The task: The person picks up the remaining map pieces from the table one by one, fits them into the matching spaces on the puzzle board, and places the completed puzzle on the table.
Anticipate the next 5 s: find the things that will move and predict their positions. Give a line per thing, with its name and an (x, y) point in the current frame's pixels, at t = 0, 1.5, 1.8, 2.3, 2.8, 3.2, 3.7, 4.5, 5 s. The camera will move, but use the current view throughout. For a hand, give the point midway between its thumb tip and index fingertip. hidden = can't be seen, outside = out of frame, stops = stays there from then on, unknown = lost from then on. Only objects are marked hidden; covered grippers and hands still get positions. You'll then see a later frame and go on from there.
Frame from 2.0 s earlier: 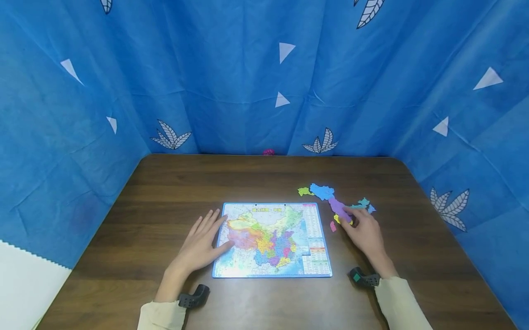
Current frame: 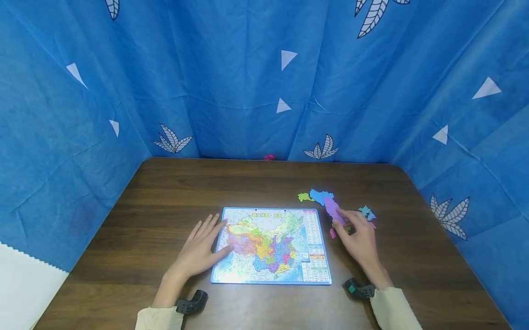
large purple map piece: (334, 210) (310, 217) (307, 216) (299, 217) (292, 219) (285, 220) (277, 222) (264, 231) (259, 233)
right hand: (338, 218) (313, 227) (311, 226) (304, 229) (297, 230) (292, 231) (285, 233) (273, 239) (266, 242)

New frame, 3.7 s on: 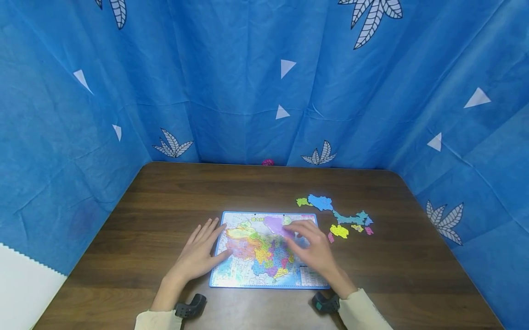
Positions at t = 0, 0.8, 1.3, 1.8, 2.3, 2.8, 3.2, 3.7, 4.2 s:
large purple map piece: (276, 225) (263, 234) (258, 236) (251, 240) (244, 242) (240, 244) stops
right hand: (284, 236) (271, 243) (265, 246) (257, 249) (252, 251) (246, 252) stops

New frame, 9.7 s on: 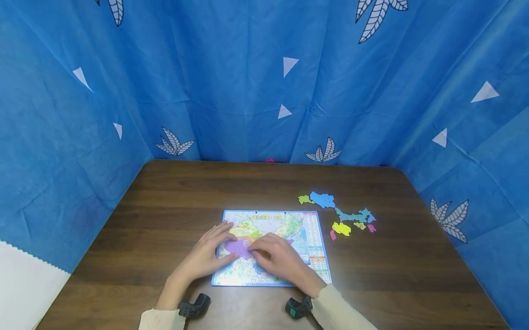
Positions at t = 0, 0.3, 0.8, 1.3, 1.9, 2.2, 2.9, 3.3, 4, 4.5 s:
right hand: (249, 254) (251, 254) (254, 255) (257, 256) (262, 255) (268, 253) (277, 248) (280, 244) (287, 241) (292, 239)

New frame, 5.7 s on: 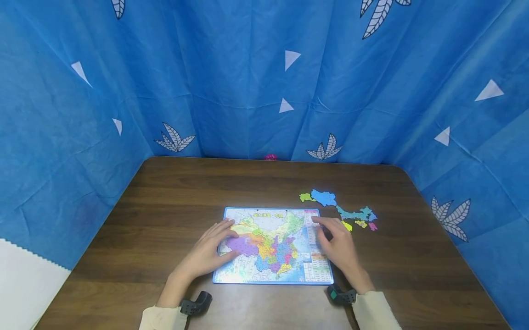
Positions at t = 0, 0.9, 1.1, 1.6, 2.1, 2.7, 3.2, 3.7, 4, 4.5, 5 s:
right hand: (315, 227) (338, 221) stops

